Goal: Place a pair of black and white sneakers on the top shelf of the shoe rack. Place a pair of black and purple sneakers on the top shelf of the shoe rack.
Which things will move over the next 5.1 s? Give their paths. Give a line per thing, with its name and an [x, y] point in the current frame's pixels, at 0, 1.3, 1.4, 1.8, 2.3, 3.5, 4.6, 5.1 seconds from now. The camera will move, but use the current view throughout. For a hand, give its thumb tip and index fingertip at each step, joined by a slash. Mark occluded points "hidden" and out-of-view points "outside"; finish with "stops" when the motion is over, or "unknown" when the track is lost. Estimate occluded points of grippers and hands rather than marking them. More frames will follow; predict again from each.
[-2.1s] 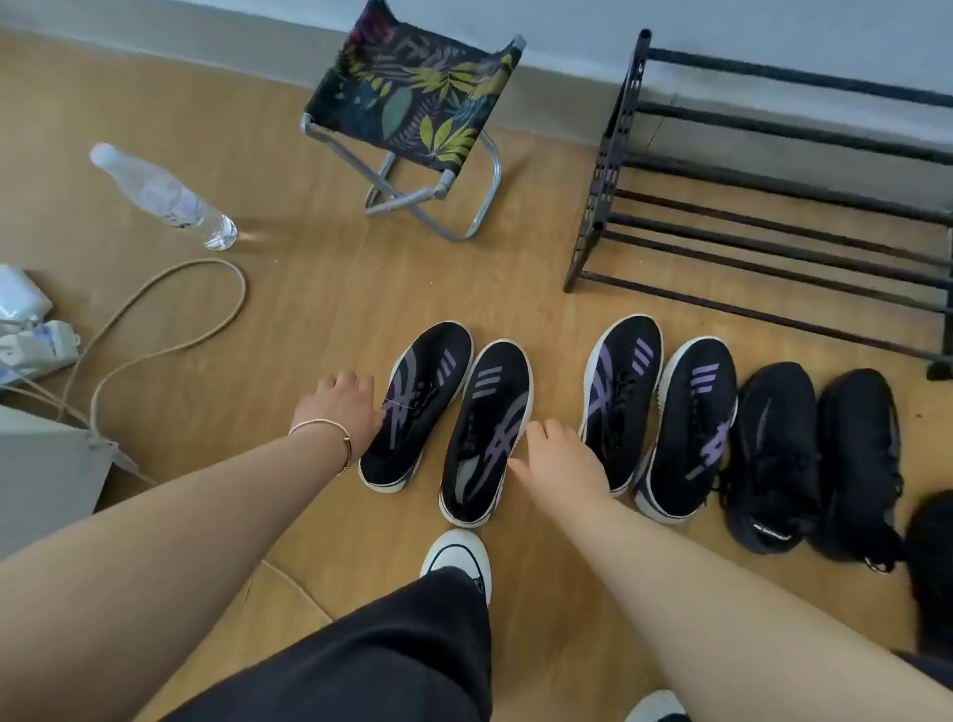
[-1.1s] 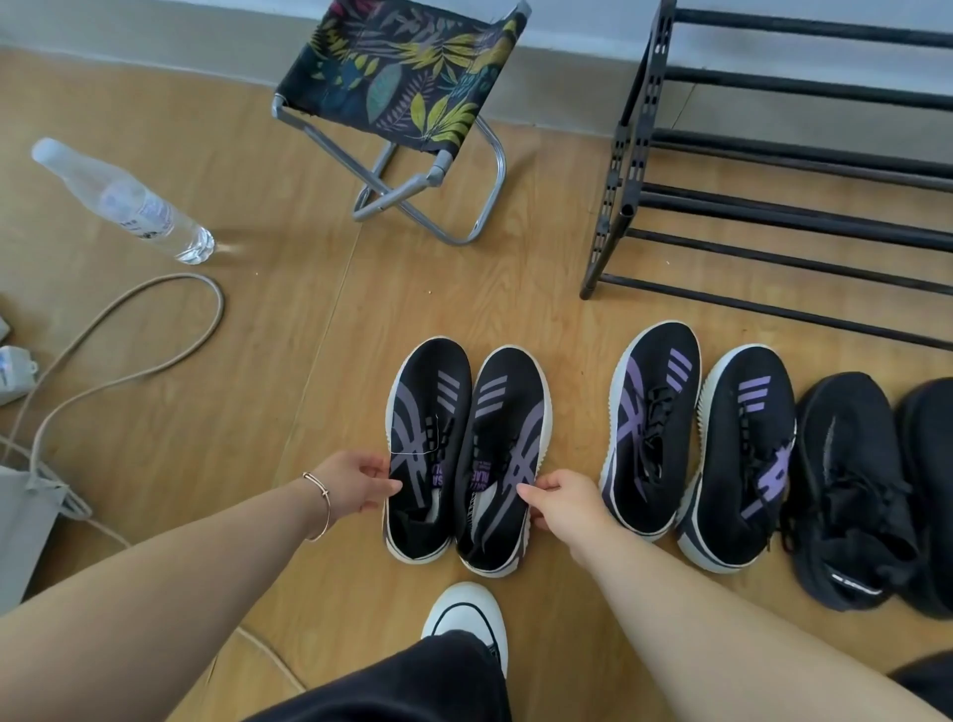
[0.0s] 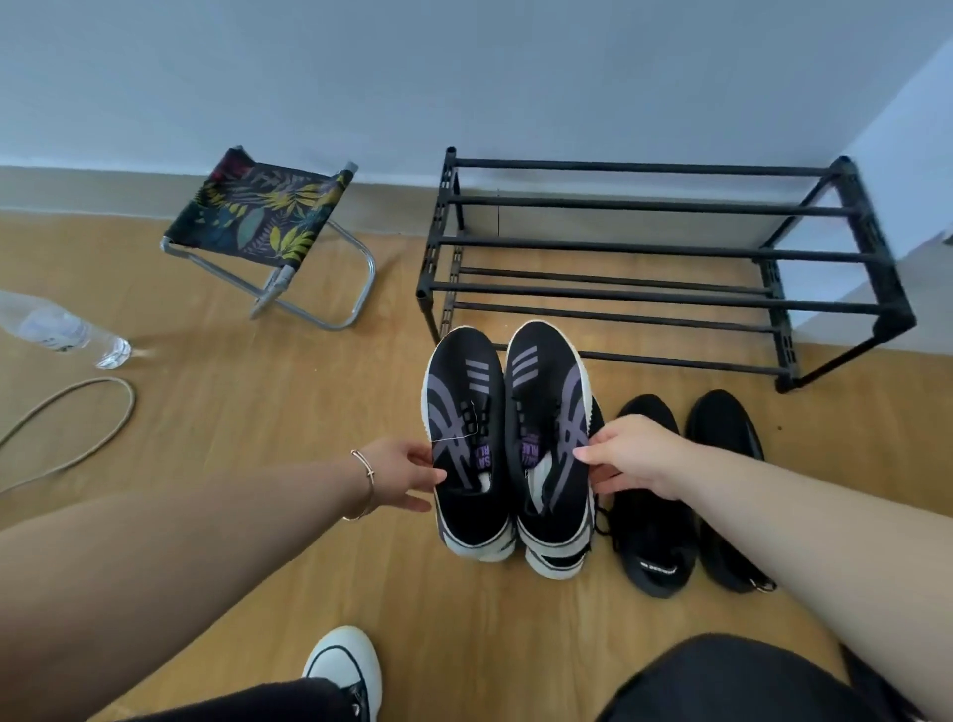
black and white sneaker with gray-purple stripes: [466, 435] [515, 298] [513, 296] [509, 285] [511, 335] stops
black and white sneaker with gray-purple stripes: [548, 435] [576, 303] [571, 301] [569, 291] stops
black and purple sneaker: [479, 549] [479, 549] [479, 549] [479, 549] [479, 549] [479, 549] [475, 442] [478, 350]
black and purple sneaker: [557, 564] [557, 564] [557, 564] [557, 564] [557, 564] [557, 564] [557, 455] [567, 356]
left hand: [441, 478]/[447, 470] [488, 320]/[494, 322] [487, 314]/[492, 322] [477, 308]/[480, 298] [489, 324]/[479, 311] [480, 484]/[454, 460] [474, 473]/[466, 462] [473, 377]/[467, 365]
right hand: [575, 456]/[574, 457] [591, 319]/[593, 322] [591, 317]/[591, 321] [583, 305]/[587, 312] [581, 317]/[594, 321] [586, 488]/[599, 472] [609, 475]/[620, 451] [629, 363]/[637, 342]

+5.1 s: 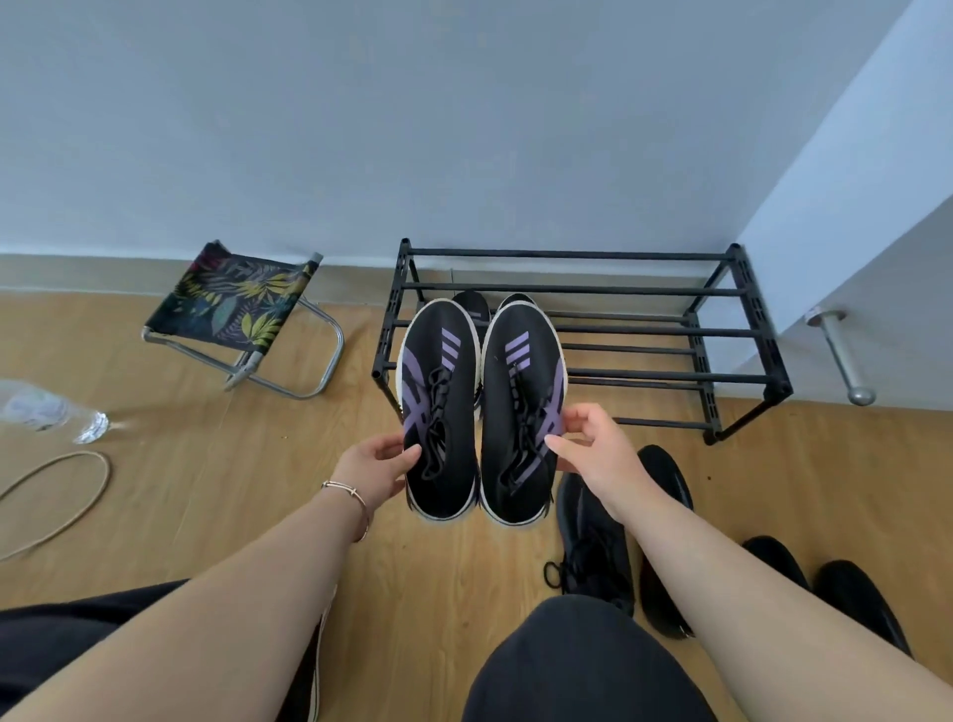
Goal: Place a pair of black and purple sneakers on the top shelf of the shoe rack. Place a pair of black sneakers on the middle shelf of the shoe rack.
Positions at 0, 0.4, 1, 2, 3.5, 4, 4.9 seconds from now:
black and purple sneaker: [439, 409] [444, 311] [444, 303] [437, 295] stops
black and purple sneaker: [521, 412] [519, 315] [512, 306] stops
all-black sneaker: [594, 539] [594, 539] [594, 539] [594, 539] [594, 539] [606, 546] [607, 434]
all-black sneaker: [666, 536] [666, 536] [666, 536] [666, 536] [666, 536] [660, 540] [664, 432]
left hand: [418, 451]/[414, 439] [423, 331]/[423, 328] [425, 314]/[424, 318] [480, 310]/[455, 273] [581, 539]/[558, 515] [594, 551]/[574, 547] [588, 434]/[587, 437]
right hand: [549, 437]/[556, 417] [545, 325]/[552, 310] [534, 307]/[536, 300] [558, 325]/[580, 290] [696, 565]/[698, 561] [680, 570]/[689, 565] [679, 454]/[683, 451]

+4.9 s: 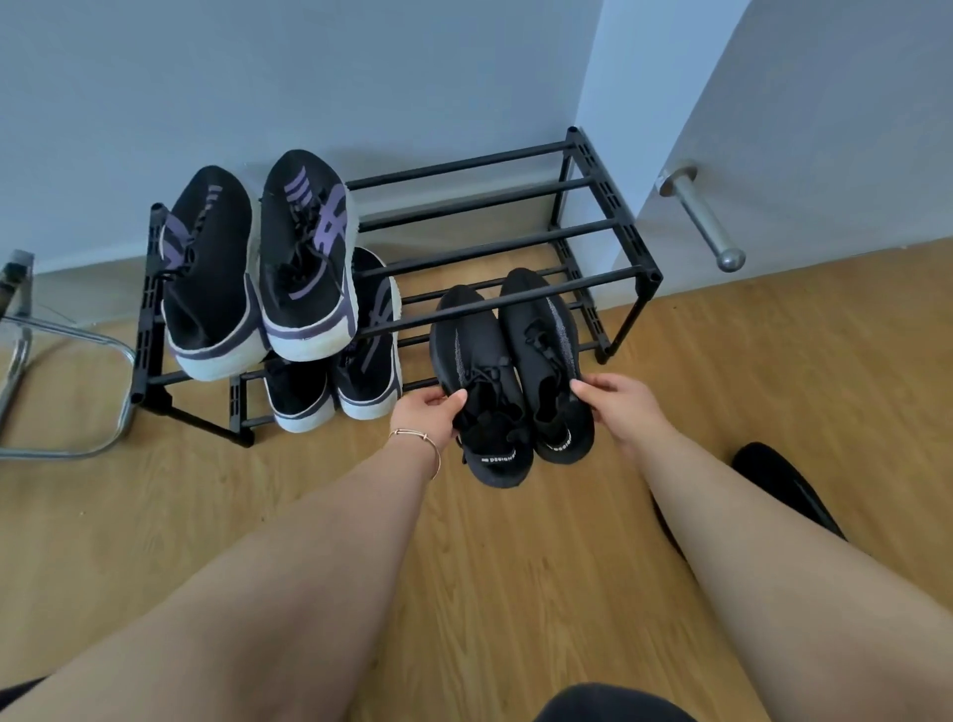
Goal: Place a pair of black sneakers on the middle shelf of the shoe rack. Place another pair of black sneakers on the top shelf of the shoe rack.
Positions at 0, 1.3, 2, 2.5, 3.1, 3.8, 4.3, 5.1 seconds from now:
all-black sneaker: [481, 387] [464, 309] [454, 295] stops
all-black sneaker: [546, 365] [522, 298] [518, 291] stops
all-black sneaker: [666, 524] [666, 524] [666, 524] [666, 524] [666, 524] [737, 557] [728, 521] [709, 460]
all-black sneaker: [785, 488] [785, 488] [785, 488] [785, 488] [785, 488] [761, 540] [748, 549] [743, 492]
left hand: [464, 393]/[462, 397] [441, 325]/[426, 315] [497, 385]/[471, 340] [618, 442]/[589, 377] [698, 513]/[653, 483] [719, 548]/[690, 549] [704, 535]/[685, 504] [674, 482]/[645, 436]
right hand: [566, 385]/[573, 381] [551, 319]/[551, 315] [575, 393]/[594, 351] [741, 462]/[768, 426] [861, 549]/[881, 533] [822, 559]/[831, 559] [792, 584]/[805, 596] [811, 539]/[817, 528]

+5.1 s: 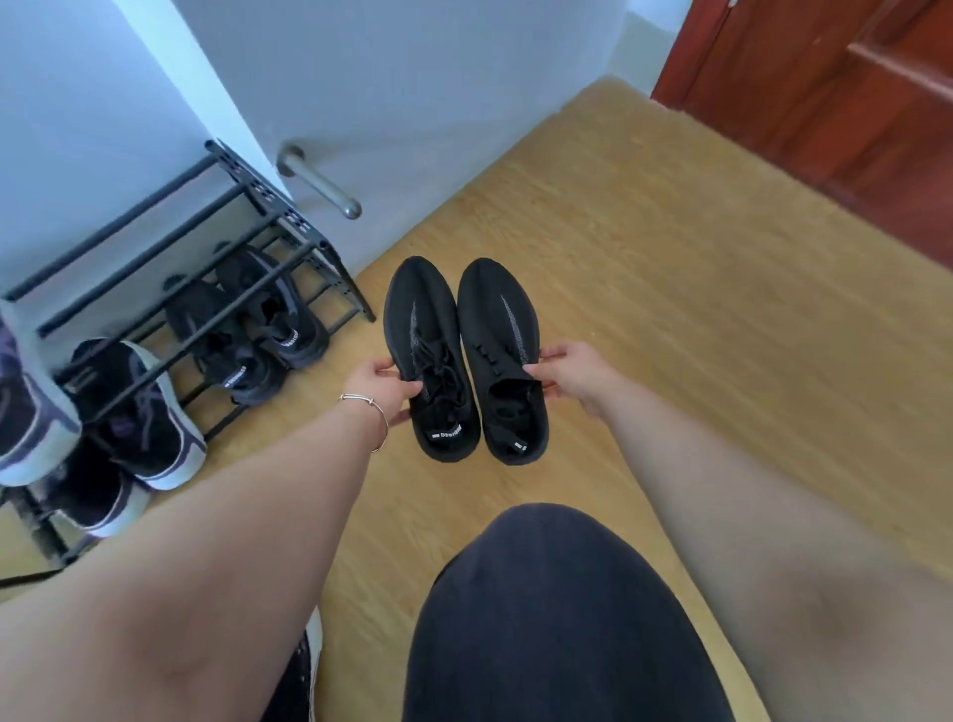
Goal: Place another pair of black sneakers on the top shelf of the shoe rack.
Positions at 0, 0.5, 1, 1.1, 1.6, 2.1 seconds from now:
all-black sneaker: [430, 359] [284, 343] [183, 345] [160, 331] [106, 295] [138, 301]
all-black sneaker: [502, 360] [392, 346] [317, 317] [293, 298] [224, 252] [232, 256]
left hand: [421, 388]/[397, 364] [258, 375]/[241, 349] [157, 386]/[139, 358] [135, 373]/[118, 342] [92, 324]/[90, 312] [123, 318]/[133, 322]
right hand: [523, 371]/[537, 359] [399, 359]/[415, 348] [308, 326]/[334, 311] [282, 305]/[305, 289] [193, 231]/[215, 224] [194, 233]/[223, 229]

